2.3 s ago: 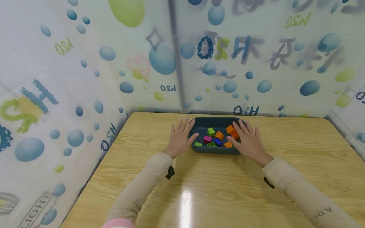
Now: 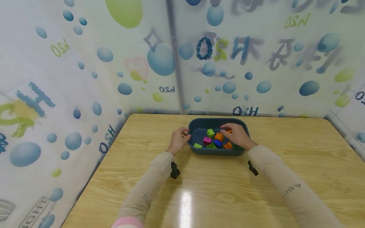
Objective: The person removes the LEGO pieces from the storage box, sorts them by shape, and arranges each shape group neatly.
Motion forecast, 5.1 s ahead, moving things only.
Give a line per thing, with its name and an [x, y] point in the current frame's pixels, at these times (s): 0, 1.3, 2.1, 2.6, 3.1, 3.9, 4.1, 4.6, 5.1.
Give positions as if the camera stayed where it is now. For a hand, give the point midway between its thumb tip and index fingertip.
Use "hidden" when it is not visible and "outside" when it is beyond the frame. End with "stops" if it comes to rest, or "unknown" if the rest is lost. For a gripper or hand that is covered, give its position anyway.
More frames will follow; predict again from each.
orange curved LEGO brick: [219, 137] [219, 137] [218, 135] [218, 136] [219, 136] [219, 134] [219, 135] [210, 142] [203, 154]
right hand: [218, 130] [215, 132] [214, 135] [214, 136] [214, 136] [215, 134] [215, 135] [206, 142] [198, 153]

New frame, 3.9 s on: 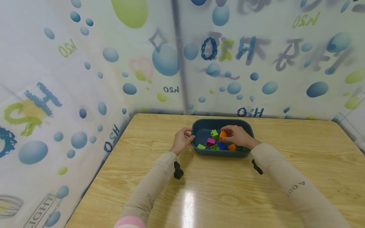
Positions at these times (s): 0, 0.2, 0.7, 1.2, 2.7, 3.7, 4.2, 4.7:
orange curved LEGO brick: [223, 135] [223, 136] [214, 143] [207, 155] [200, 166] stops
right hand: [219, 135] [219, 136] [210, 143] [202, 154] [194, 166] [195, 164] [199, 161] [212, 148]

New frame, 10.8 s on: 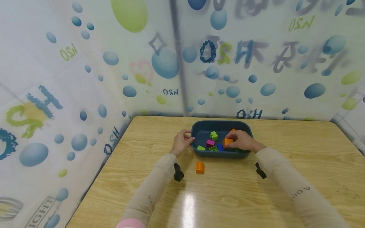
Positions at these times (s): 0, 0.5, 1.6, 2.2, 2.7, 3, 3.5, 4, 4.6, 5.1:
orange curved LEGO brick: [228, 143] [227, 142] [216, 160] [216, 169] stops
right hand: [223, 143] [222, 142] [212, 159] [210, 169] stops

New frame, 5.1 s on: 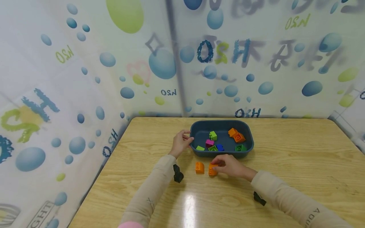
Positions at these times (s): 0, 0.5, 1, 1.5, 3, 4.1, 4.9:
right hand: [209, 167] [210, 165] [210, 164] [210, 165] [210, 168] [224, 140] [231, 132]

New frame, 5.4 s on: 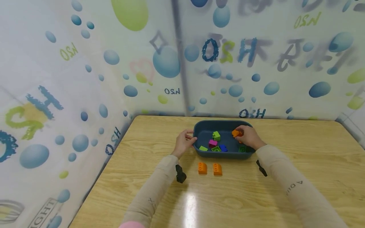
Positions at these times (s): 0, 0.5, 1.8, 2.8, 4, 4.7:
dark orange LEGO brick: [241, 137] [238, 136] [233, 141] [231, 139] [229, 139] [230, 142]
right hand: [233, 134] [233, 135] [230, 141] [228, 139] [226, 139] [227, 142]

